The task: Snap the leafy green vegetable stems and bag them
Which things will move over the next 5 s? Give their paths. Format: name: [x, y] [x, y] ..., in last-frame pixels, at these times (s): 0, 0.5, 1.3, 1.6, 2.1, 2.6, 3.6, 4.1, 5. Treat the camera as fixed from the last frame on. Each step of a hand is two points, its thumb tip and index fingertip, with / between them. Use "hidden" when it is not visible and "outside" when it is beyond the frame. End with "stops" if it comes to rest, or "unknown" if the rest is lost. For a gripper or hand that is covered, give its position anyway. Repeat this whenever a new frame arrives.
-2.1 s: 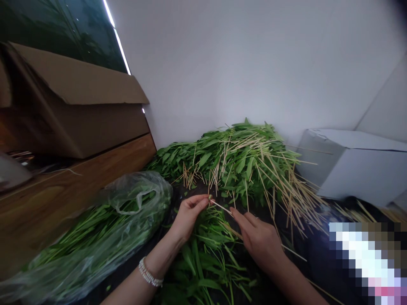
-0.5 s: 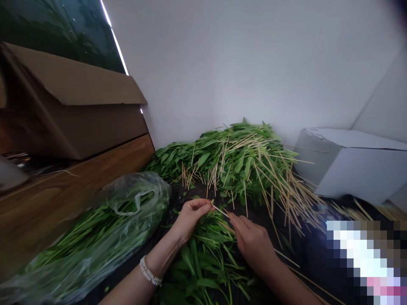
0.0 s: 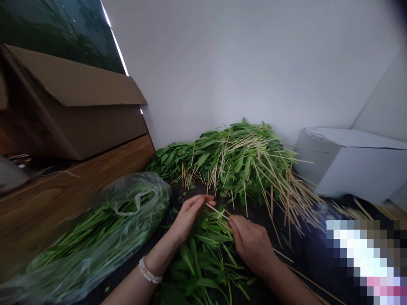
thin bamboo skewer: [223, 215] [212, 236] [224, 213] [224, 212] [224, 213] [225, 215] [217, 222] [221, 220] [225, 211]
leafy green stem: hidden [213, 222] [203, 217] [204, 217] [204, 218] [206, 219] [211, 234] [213, 233] [217, 227]
leafy green stem: hidden hidden hidden hidden hidden hidden [207, 229] [205, 231] [203, 221]
left hand: [207, 199]/[214, 199] [217, 220]/[218, 214] [208, 200]/[208, 197] [209, 200]/[211, 200] [210, 202]/[212, 203] [212, 205]/[212, 206] [220, 224]/[224, 225] [221, 226]/[225, 227] [208, 202]/[208, 198]
right hand: [233, 224]/[228, 226] [224, 242]/[223, 248] [235, 223]/[227, 215] [236, 222]/[227, 213] [236, 223]/[227, 214] [234, 223]/[226, 215] [233, 231]/[221, 223] [235, 227]/[224, 219] [235, 222]/[228, 215]

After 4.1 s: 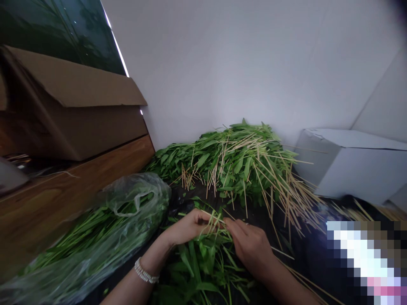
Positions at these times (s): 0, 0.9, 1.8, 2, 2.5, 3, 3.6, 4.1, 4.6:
thin bamboo skewer: [221, 221] [224, 212] [225, 215] [225, 216] [225, 214] [224, 217] [260, 198] [246, 200] [227, 211]
leafy green stem: [212, 234] [217, 228] [217, 229] [217, 229] [217, 229] [217, 230] [243, 188] [236, 200] hidden
leafy green stem: [205, 232] [203, 222] [202, 223] [202, 223] [204, 224] [207, 228] [239, 186] [231, 196] hidden
leafy green stem: hidden hidden hidden hidden hidden hidden hidden [214, 220] [201, 214]
left hand: [220, 227]/[225, 228] [208, 203]/[208, 199] [208, 202]/[209, 201] [207, 203]/[208, 203] [208, 201]/[211, 202] [214, 211]/[214, 211] [216, 214]/[222, 208] [211, 213]/[221, 208] [209, 204]/[211, 196]
right hand: [235, 229]/[224, 221] [235, 223]/[228, 216] [233, 224]/[227, 217] [233, 225]/[226, 217] [235, 223]/[228, 216] [233, 225]/[226, 218] [261, 206]/[258, 199] [251, 211]/[246, 203] [238, 222]/[228, 214]

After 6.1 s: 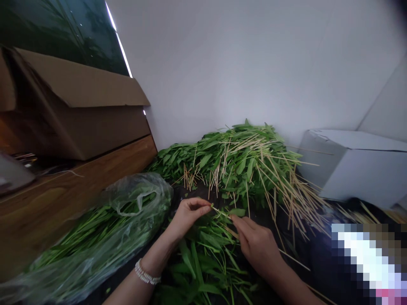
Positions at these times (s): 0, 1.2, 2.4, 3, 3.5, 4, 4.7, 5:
thin bamboo skewer: [228, 216] [245, 203] [229, 215] [228, 215] [227, 217] [230, 214] [245, 203] [244, 204]
leafy green stem: [206, 220] [228, 209] hidden hidden hidden hidden hidden hidden
leafy green stem: hidden [222, 239] [208, 220] [208, 221] [210, 224] [212, 223] [223, 204] [224, 202]
leafy green stem: hidden hidden hidden hidden hidden hidden [221, 239] [207, 220]
left hand: [213, 209]/[211, 206] [229, 239]/[234, 239] [212, 205]/[211, 200] [213, 207]/[213, 203] [216, 210]/[216, 210] [218, 212]/[218, 206] [231, 244]/[230, 241] [216, 211]/[216, 207]
right hand: [240, 225]/[229, 217] [250, 214]/[245, 205] [240, 224]/[230, 216] [240, 225]/[229, 217] [239, 227]/[229, 218] [242, 223]/[232, 214] [251, 214]/[245, 206] [250, 214]/[244, 206]

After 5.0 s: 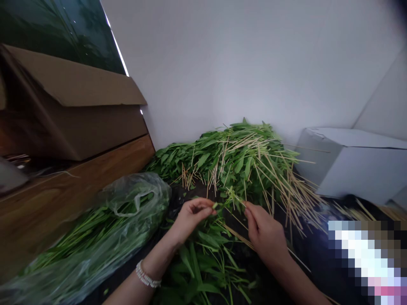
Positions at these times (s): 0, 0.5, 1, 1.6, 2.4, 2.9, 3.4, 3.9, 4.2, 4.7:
thin bamboo skewer: [242, 202] [228, 213] [227, 214] [228, 216] [228, 216] [228, 217] [227, 218] [226, 220] [245, 201] [242, 203]
leafy green stem: [205, 219] [202, 217] [204, 219] [205, 219] [205, 219] [205, 219] [206, 221] [209, 223] [221, 197] [218, 199]
left hand: [214, 210]/[215, 206] [209, 204]/[209, 200] [212, 207]/[212, 203] [212, 207]/[210, 203] [212, 206]/[211, 203] [211, 205]/[211, 203] [213, 209]/[214, 208] [217, 212]/[217, 212] [212, 206]/[212, 201] [225, 233]/[236, 235]
right hand: [248, 213]/[242, 205] [237, 224]/[227, 215] [236, 225]/[227, 216] [237, 225]/[227, 217] [237, 225]/[227, 218] [237, 225]/[226, 217] [237, 227]/[225, 219] [236, 228]/[224, 222] [249, 213]/[242, 205] [248, 213]/[240, 205]

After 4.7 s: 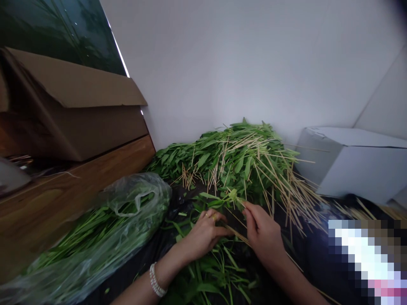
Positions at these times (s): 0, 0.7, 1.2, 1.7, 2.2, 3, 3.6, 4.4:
thin bamboo skewer: [242, 202] [240, 205] [229, 215] [228, 216] [228, 216] [253, 197] [244, 202] [229, 214]
leafy green stem: [219, 238] [195, 215] [202, 218] [204, 219] [206, 221] [231, 189] [222, 199] hidden
left hand: [225, 233]/[236, 235] [204, 199]/[204, 194] [210, 202]/[210, 199] [210, 204]/[211, 201] [212, 206]/[212, 203] [211, 208]/[213, 208] [207, 210]/[209, 210] [210, 203]/[211, 200]
right hand: [248, 213]/[240, 205] [246, 214]/[238, 207] [237, 223]/[226, 216] [236, 224]/[226, 217] [235, 224]/[225, 219] [256, 207]/[251, 200] [249, 211]/[243, 205] [237, 222]/[227, 215]

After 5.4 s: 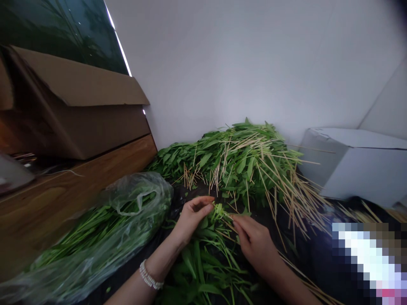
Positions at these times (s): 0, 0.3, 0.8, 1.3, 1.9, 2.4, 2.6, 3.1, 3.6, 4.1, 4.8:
thin bamboo skewer: [230, 217] [229, 219] [228, 218] [225, 202] [233, 190] [222, 191] [211, 186] [208, 130] [239, 128] [242, 137] [242, 137]
leafy green stem: [207, 219] [208, 221] [209, 215] [198, 192] [211, 169] [187, 172] [176, 162] [184, 95] [240, 102] [253, 118] [253, 118]
left hand: [214, 207]/[214, 202] [214, 208]/[213, 206] [221, 218]/[222, 207] [206, 200]/[196, 183] [214, 199]/[213, 194] [226, 192]/[226, 193] [225, 196]/[226, 195] [208, 157]/[212, 153] [233, 138]/[233, 144] [232, 138]/[233, 135] [212, 205]/[216, 206]
right hand: [237, 225]/[227, 218] [237, 226]/[226, 220] [236, 226]/[226, 220] [241, 217]/[235, 216] [240, 213]/[235, 213] [234, 218]/[226, 218] [232, 219]/[225, 223] [230, 219]/[223, 223] [230, 220]/[223, 226] [229, 220]/[223, 226] [241, 229]/[239, 233]

